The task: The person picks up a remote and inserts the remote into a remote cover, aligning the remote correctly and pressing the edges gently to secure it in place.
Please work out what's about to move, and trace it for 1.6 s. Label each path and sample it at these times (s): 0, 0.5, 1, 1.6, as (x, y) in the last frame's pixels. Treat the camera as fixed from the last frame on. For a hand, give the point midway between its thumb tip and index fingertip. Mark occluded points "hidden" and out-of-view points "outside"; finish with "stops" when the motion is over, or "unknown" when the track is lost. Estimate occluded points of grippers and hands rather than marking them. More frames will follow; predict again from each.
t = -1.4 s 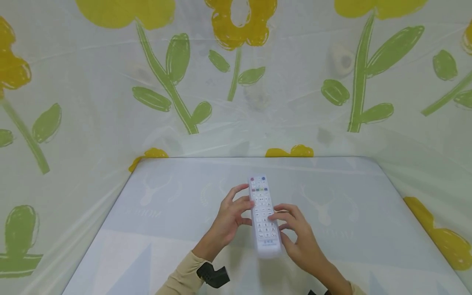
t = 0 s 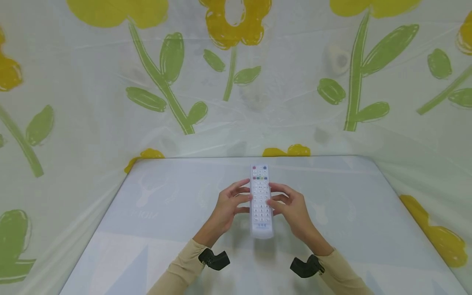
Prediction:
left hand: (248, 188) (249, 187) (248, 190) (247, 199)
right hand: (267, 193) (266, 191) (264, 194) (261, 202)

